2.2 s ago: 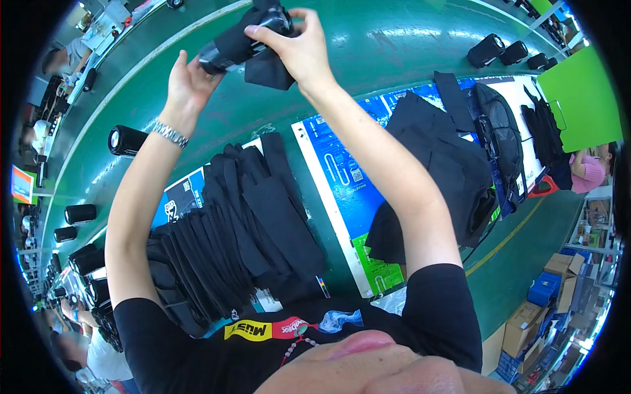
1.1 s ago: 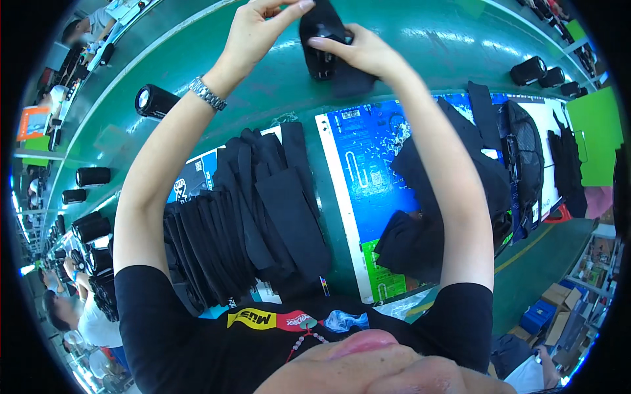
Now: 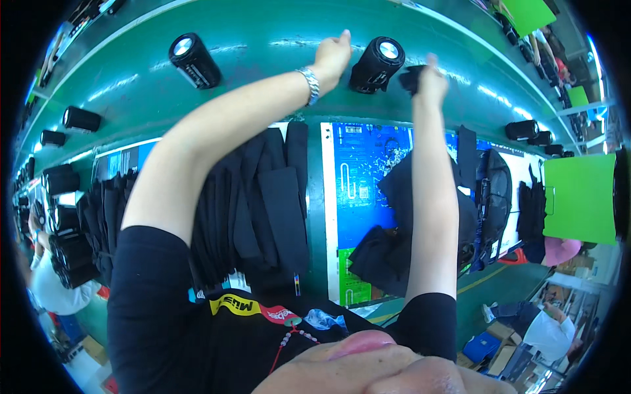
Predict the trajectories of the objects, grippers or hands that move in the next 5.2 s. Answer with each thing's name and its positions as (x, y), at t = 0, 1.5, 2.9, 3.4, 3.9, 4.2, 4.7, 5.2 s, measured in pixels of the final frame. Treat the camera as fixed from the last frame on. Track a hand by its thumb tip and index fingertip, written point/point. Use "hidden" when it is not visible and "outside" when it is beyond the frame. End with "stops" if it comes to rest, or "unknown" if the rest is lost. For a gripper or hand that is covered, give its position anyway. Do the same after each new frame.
black cylindrical speaker: (194, 61) (194, 61) (295, 49) (297, 54) (273, 40) (285, 50) (308, 55) (313, 47)
left hand: (348, 31)/(348, 44) (199, 102)/(220, 97) (278, 29)/(283, 27) (310, 27)/(303, 22) (221, 24)/(239, 28) (277, 9)/(283, 6) (320, 20)/(312, 15) outside/(320, 8)
right hand: (432, 54)/(419, 62) (247, 68)/(238, 76) (316, 48)/(314, 55) (322, 49)/(321, 57) (274, 33)/(299, 21) (271, 55)/(303, 24) (300, 33)/(323, 31) outside/(328, 8)

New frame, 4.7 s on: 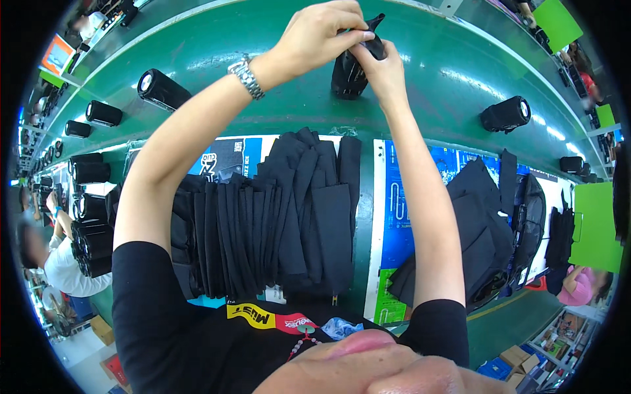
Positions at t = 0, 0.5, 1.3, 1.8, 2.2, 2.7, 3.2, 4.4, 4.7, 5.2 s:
black cylindrical speaker: (353, 69) (356, 61) (460, 103) stops
left hand: (368, 35)/(359, 29) (338, 5)/(362, 20) (298, 21)/(310, 38) (313, 270)/(312, 242) (316, 265)/(313, 241) (264, 306)/(255, 294) (246, 289)/(237, 251) (179, 274)/(198, 250) (182, 255)/(203, 240) (191, 225)/(214, 220)
right hand: (345, 46)/(365, 45) (400, 13)/(367, 20) (438, 77)/(432, 79) (351, 184)/(355, 174) (348, 186)/(355, 169) (378, 193)/(366, 181) (282, 233)/(290, 211) (257, 231)/(240, 213) (244, 262)/(239, 235) (240, 253)/(230, 228)

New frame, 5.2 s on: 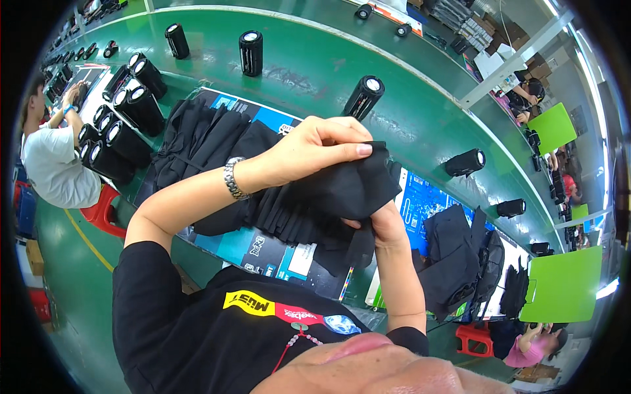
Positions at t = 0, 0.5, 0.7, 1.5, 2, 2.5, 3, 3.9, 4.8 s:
black cylindrical speaker: (363, 98) (363, 98) (363, 98) (363, 98) (399, 100) (403, 107) (434, 104) (433, 130) (430, 150)
left hand: (363, 147)/(369, 154) (377, 107)/(379, 109) (372, 85)/(370, 82) (380, 86)/(375, 93) (394, 106)/(393, 117) (387, 98)/(387, 102) (393, 72)/(420, 89) (422, 95)/(422, 102) (449, 136)/(448, 132)
right hand: (356, 190)/(348, 173) (413, 121)/(410, 116) (401, 97)/(403, 95) (399, 108)/(397, 107) (413, 122)/(408, 125) (400, 128)/(400, 131) (401, 117)/(412, 116) (410, 127)/(433, 121) (437, 137)/(441, 139)

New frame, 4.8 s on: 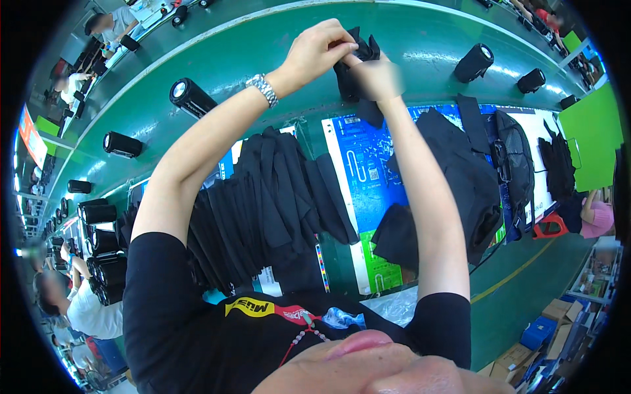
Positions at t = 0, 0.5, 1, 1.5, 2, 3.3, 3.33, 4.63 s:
black cylindrical speaker: (353, 74) (366, 69) (388, 70) (328, 93) stops
left hand: (353, 46)/(351, 42) (349, 19)/(363, 28) (362, 44)/(384, 56) (321, 34)/(331, 48) (225, 118)/(232, 110) (199, 111)/(217, 112) (211, 110)/(227, 111) (298, 52)/(302, 58)
right hand: (345, 57)/(357, 52) (402, 44)/(396, 46) (403, 60)/(391, 59) (464, 42)/(447, 45) (238, 90)/(231, 98) (256, 93)/(252, 84) (259, 92)/(256, 84) (328, 64)/(327, 70)

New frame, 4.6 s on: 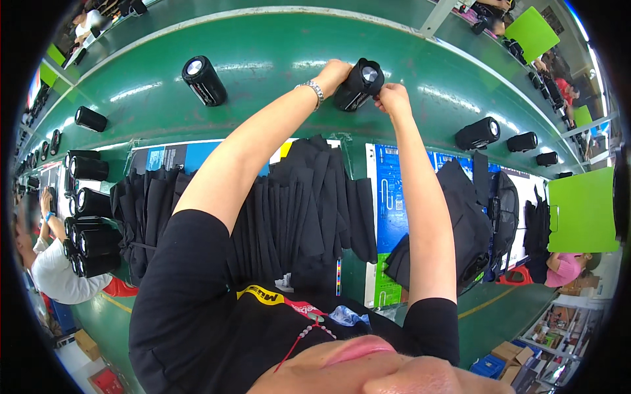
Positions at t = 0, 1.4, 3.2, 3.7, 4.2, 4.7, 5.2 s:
left hand: (348, 65)/(350, 72) (291, 48)/(318, 44) (373, 63)/(384, 72) (377, 78)/(371, 80) (364, 171)/(368, 161) (347, 148)/(364, 156) (325, 137)/(337, 129)
right hand: (374, 86)/(371, 91) (383, 59)/(370, 73) (403, 71)/(390, 71) (436, 95)/(427, 97) (416, 170)/(407, 167) (419, 157)/(395, 151) (354, 153)/(338, 146)

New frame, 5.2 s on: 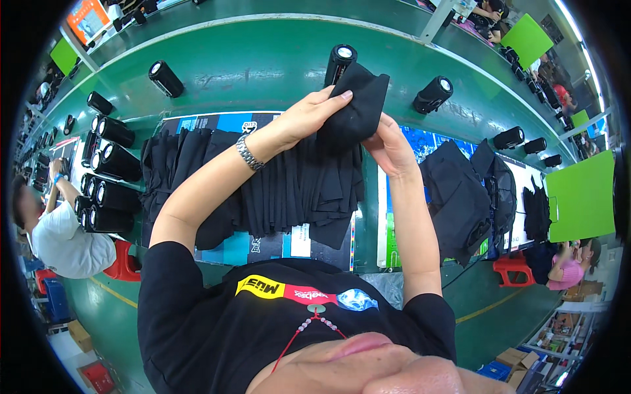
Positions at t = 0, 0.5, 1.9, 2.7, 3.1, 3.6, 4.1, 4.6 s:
left hand: (350, 93)/(358, 96) (345, 92)/(359, 100) (350, 57)/(353, 61) (362, 55)/(364, 59) (373, 69)/(372, 66) (343, 35)/(380, 43) (370, 53)/(370, 57) (398, 64)/(390, 62)
right hand: (371, 110)/(358, 107) (383, 83)/(381, 82) (379, 66)/(374, 66) (389, 70)/(387, 76) (395, 87)/(396, 92) (399, 69)/(388, 74) (363, 73)/(385, 66) (375, 71)/(378, 78)

